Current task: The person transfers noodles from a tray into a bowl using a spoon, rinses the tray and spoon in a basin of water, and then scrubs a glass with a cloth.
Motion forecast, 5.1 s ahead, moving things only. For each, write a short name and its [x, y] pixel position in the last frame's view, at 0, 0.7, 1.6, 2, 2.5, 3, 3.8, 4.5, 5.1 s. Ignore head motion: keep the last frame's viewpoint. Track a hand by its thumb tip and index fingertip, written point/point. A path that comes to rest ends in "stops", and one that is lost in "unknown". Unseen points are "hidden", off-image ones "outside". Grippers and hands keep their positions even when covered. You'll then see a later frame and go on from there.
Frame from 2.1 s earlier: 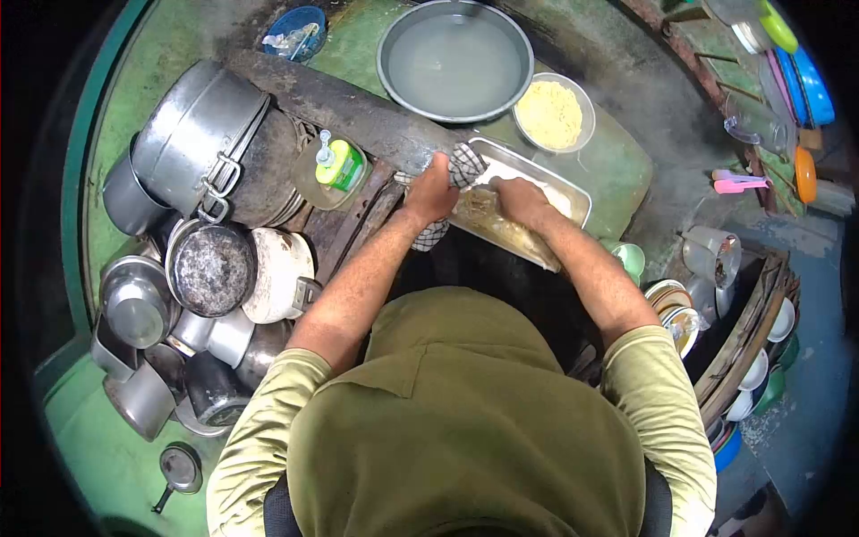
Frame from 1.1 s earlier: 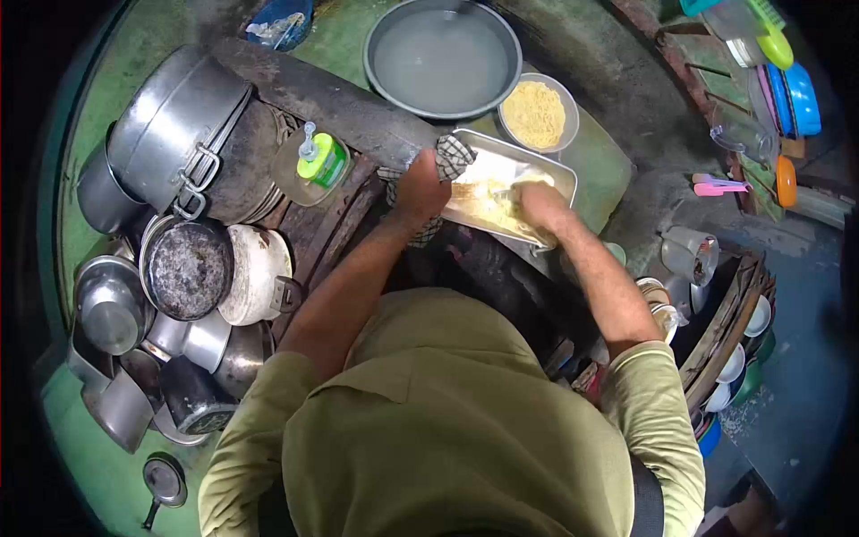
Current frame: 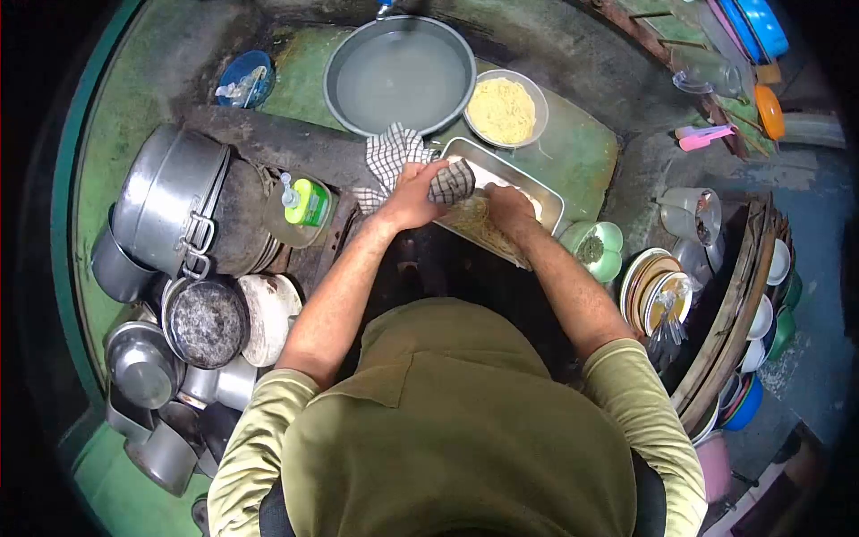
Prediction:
rectangular metal tray: [497, 200] [501, 188] [521, 155] [540, 146] [560, 119] [561, 94] [563, 47] [573, 50] [577, 52]
checkered cloth: [407, 161] [410, 150] [415, 106] [417, 86] [419, 46] [423, 17] outside outside outside
metal spoon: hidden [515, 194] [523, 151] [552, 145] [567, 125] [561, 112] [529, 100] [525, 83] [540, 100]
portion of cooked noodles: [476, 215] [513, 187] [518, 148] [533, 132] [541, 107] [554, 93] [520, 89] hidden hidden
left hand: [445, 204]/[446, 165] [439, 173]/[426, 155] [445, 137]/[432, 120] [462, 123]/[445, 100] [468, 105]/[456, 79] [467, 84]/[459, 58] [491, 50]/[505, 26] [502, 47]/[514, 27] [503, 60]/[516, 32]
right hand: [498, 198]/[494, 194] [512, 218]/[512, 211] [522, 172]/[520, 167] [556, 162]/[560, 146] [568, 153]/[565, 135] [570, 137]/[565, 119] [536, 108]/[537, 102] [531, 82]/[533, 77] [515, 70]/[513, 77]

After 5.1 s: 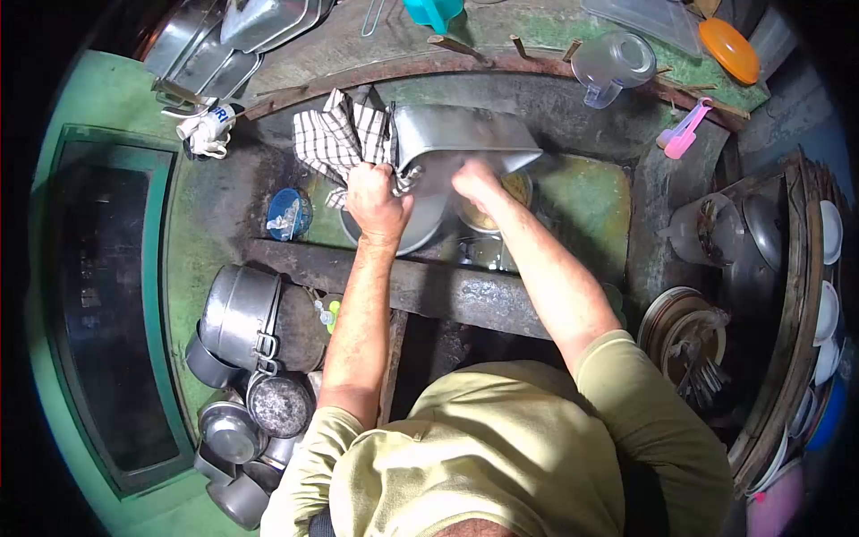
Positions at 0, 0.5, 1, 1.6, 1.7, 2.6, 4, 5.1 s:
rectangular metal tray: [460, 142] [431, 148] [388, 164] [402, 169] [405, 167] [430, 146] [324, 234] [378, 191]
checkered cloth: [346, 142] [334, 143] [288, 191] [303, 189] [307, 187] [326, 153] [282, 287] [322, 187]
metal spoon: [480, 189] [491, 202] [490, 173] [486, 176] [490, 171] [488, 191] [500, 198] [495, 231]
left hand: [400, 188]/[388, 165] [379, 172]/[370, 154] [339, 204]/[320, 194] [350, 204]/[335, 193] [354, 201]/[339, 190] [378, 181]/[367, 170] [297, 283]/[285, 284] [343, 191]/[337, 183]
right hand: [453, 168]/[456, 174] [485, 210]/[492, 214] [498, 198]/[501, 193] [504, 173]/[498, 164] [505, 173]/[495, 160] [499, 193]/[499, 193] [515, 204]/[510, 200] [510, 237]/[511, 239]

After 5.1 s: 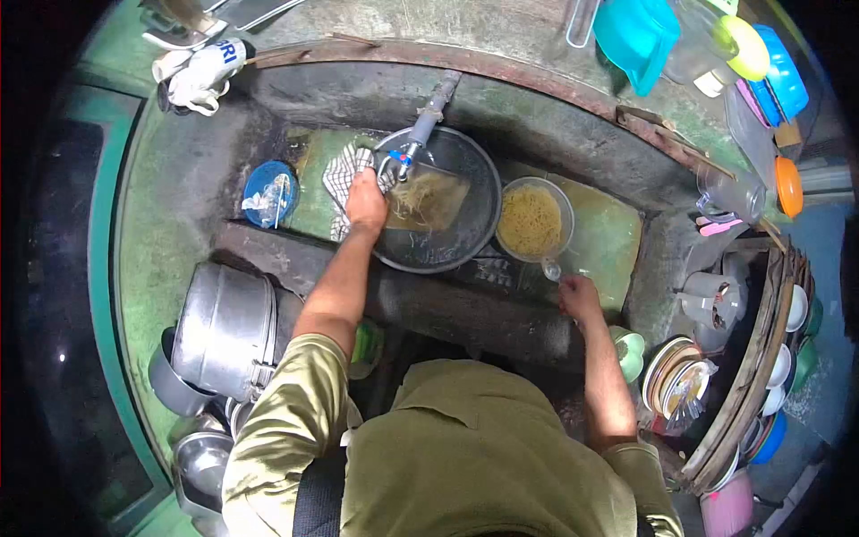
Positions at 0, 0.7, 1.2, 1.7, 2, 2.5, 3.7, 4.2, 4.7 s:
rectangular metal tray: [423, 199] [401, 192] [309, 171] [330, 177] [333, 158] stops
checkered cloth: [349, 179] [342, 217] [314, 237] [346, 235] [324, 213] [267, 230] [331, 311] [505, 301] [623, 505]
metal spoon: [553, 273] [547, 264] [543, 261] [546, 271] [555, 267] [554, 237] [543, 249] stops
left hand: [376, 190]/[371, 177] [347, 197]/[339, 186] [290, 205]/[286, 203] [321, 209]/[315, 210] [319, 206]/[309, 194] [239, 219]/[241, 210] [311, 304]/[305, 280] [484, 319]/[495, 302] [582, 466]/[589, 452]
right hand: [563, 280]/[560, 280] [553, 271]/[550, 270] [549, 270]/[546, 269] [551, 280]/[549, 280] [555, 278]/[555, 271] [554, 251]/[550, 246] [559, 294]/[564, 283] [514, 353]/[540, 307] outside/[674, 509]

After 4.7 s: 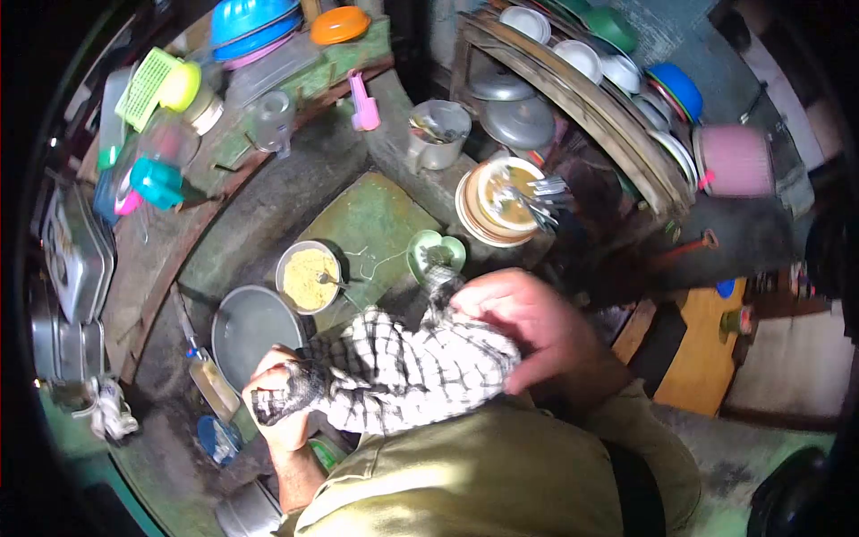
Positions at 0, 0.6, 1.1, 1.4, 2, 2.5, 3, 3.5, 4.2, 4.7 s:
checkered cloth: [396, 369] [631, 356] [726, 344] [745, 333] [770, 304] [778, 321] [754, 315] [796, 277] [741, 308] [776, 289]
left hand: [310, 385]/[298, 372] [641, 252]/[646, 225] [767, 296]/[775, 283] [794, 296]/[800, 277] [780, 208]/[778, 206] [772, 333]/[784, 308] [768, 293]/[772, 291] [796, 238]/[800, 231] [738, 294]/[745, 271] [779, 261]/[780, 254]
right hand: [503, 381]/[456, 298] [718, 360]/[724, 345] [720, 376]/[723, 371] [721, 353]/[727, 350] [796, 345]/[792, 343] [779, 332]/[786, 316] [751, 321]/[753, 309] [806, 317]/[812, 303] [752, 313]/[750, 311] [785, 302]/[783, 303]

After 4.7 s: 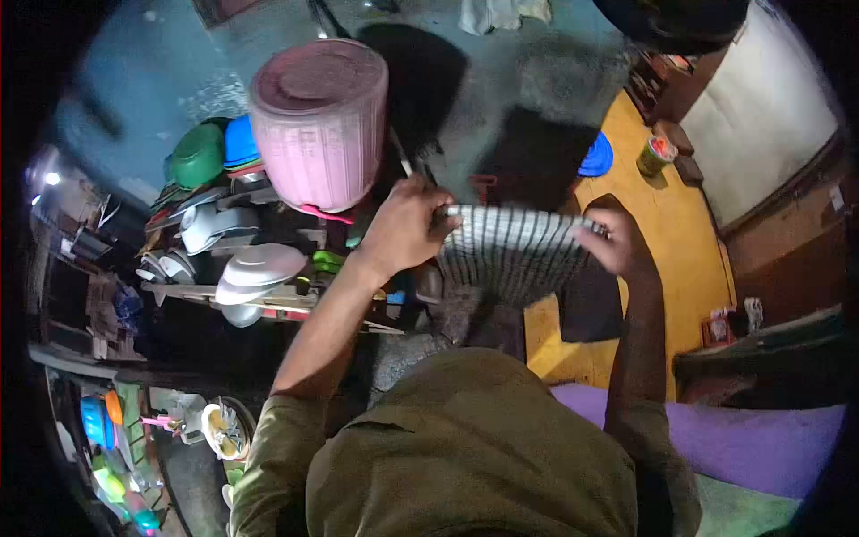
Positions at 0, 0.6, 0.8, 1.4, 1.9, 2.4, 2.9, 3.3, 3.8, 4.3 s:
checkered cloth: [514, 248] [450, 208] [449, 142] hidden hidden hidden hidden hidden hidden hidden
left hand: [456, 216]/[453, 197] [339, 279]/[387, 260] [291, 314]/[346, 306] [395, 432]/[408, 436] [419, 500]/[430, 497] outside/[378, 536] outside outside stops
right hand: [577, 226]/[579, 225] [473, 155]/[480, 133] [473, 66]/[477, 45] outside [235, 231]/[216, 216] [240, 516]/[236, 514] [230, 482]/[235, 480] [251, 457]/[249, 451] [263, 474]/[262, 471] [222, 471]/[222, 470]

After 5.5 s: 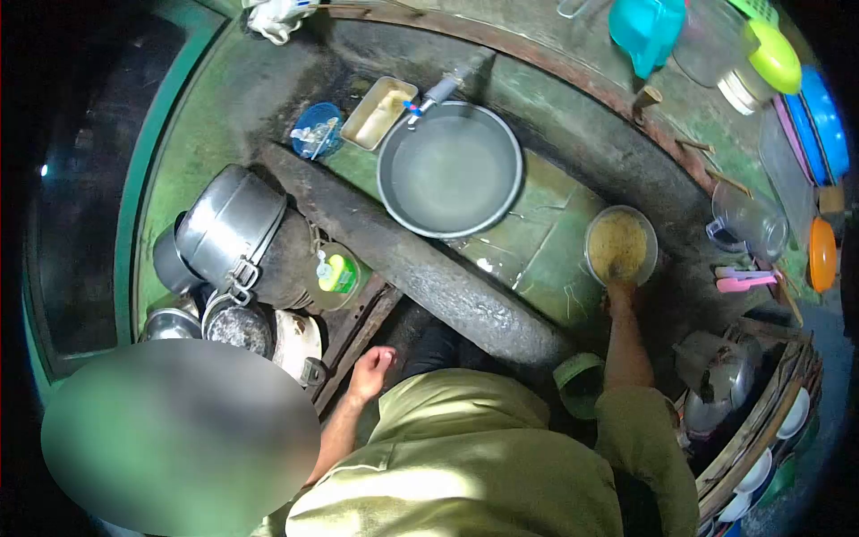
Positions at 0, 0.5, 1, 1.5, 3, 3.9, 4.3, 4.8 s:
metal spoon: [616, 273] [431, 202] [348, 168] [357, 162] [348, 170] [366, 176] [459, 201] [435, 183]
left hand: [389, 351]/[393, 353] [416, 229]/[434, 234] [345, 171]/[350, 176] [348, 166]/[356, 169] [336, 176]/[337, 166] [356, 180]/[363, 176] [379, 204]/[389, 198] [377, 139]/[387, 132]
right hand: [613, 263]/[621, 271] [448, 219]/[456, 216] [473, 175]/[475, 178] [408, 157]/[411, 161] [450, 162]/[443, 166] [405, 157]/[401, 161] [465, 175]/[465, 176] [427, 139]/[420, 143]

